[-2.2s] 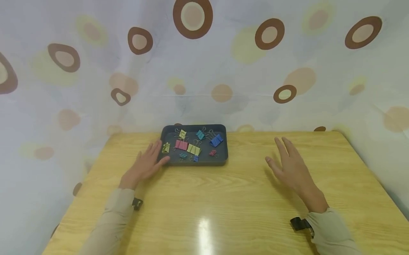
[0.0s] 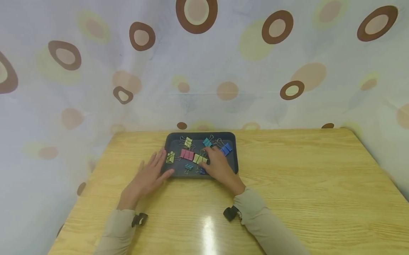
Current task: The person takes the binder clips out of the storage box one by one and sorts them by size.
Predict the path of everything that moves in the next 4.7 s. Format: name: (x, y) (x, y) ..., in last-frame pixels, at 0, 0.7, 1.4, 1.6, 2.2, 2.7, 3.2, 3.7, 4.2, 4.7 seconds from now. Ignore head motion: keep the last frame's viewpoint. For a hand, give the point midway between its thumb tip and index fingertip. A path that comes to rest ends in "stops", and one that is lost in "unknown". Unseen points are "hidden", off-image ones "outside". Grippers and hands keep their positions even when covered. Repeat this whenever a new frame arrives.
large yellow binder clip: (200, 160) (201, 161) (209, 155) (217, 151) (235, 140) (250, 139) (256, 142) stops
right hand: (205, 156) (205, 158) (216, 151) (223, 149) (241, 137) (254, 136) (261, 138) (263, 141) (263, 140) (263, 133)

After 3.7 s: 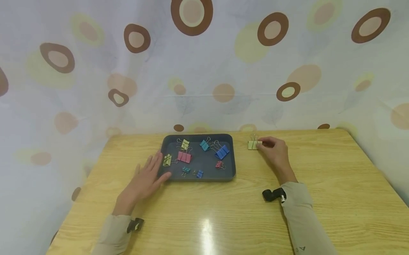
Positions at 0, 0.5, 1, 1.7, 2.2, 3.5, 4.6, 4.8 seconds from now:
large blue binder clip: (222, 152) (222, 152) (222, 152) (222, 152) (222, 153) (221, 153) (234, 142) (237, 141)
right hand: (260, 142) (260, 141) (260, 134) (235, 140) (225, 147) (221, 151) (232, 143) (237, 142)

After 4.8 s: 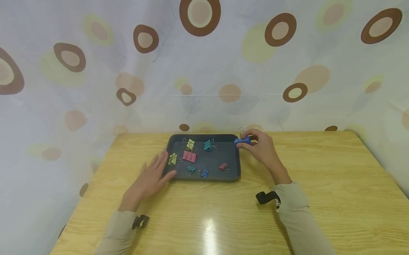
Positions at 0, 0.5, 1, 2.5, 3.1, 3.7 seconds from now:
large blue binder clip: (243, 141) (250, 138) (261, 136) (279, 145) stops
right hand: (243, 142) (252, 137) (263, 133) (283, 142) (287, 137) (274, 132)

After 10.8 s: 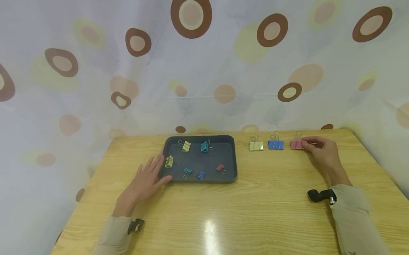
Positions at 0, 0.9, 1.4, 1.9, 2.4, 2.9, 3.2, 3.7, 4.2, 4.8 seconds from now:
right hand: (304, 141) (305, 138) (301, 130) (259, 138) (224, 149) (213, 146) (210, 145) (205, 146) (206, 149) (210, 148)

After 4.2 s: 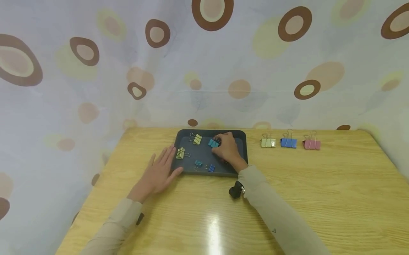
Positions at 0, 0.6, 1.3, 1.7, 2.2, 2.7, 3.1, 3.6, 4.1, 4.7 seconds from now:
medium teal binder clip: (213, 143) (216, 145) (230, 145) (245, 148) (263, 153) (269, 158) stops
right hand: (217, 143) (221, 143) (235, 143) (250, 146) (267, 150) (275, 155) (275, 156) (276, 155) (273, 143) (239, 147)

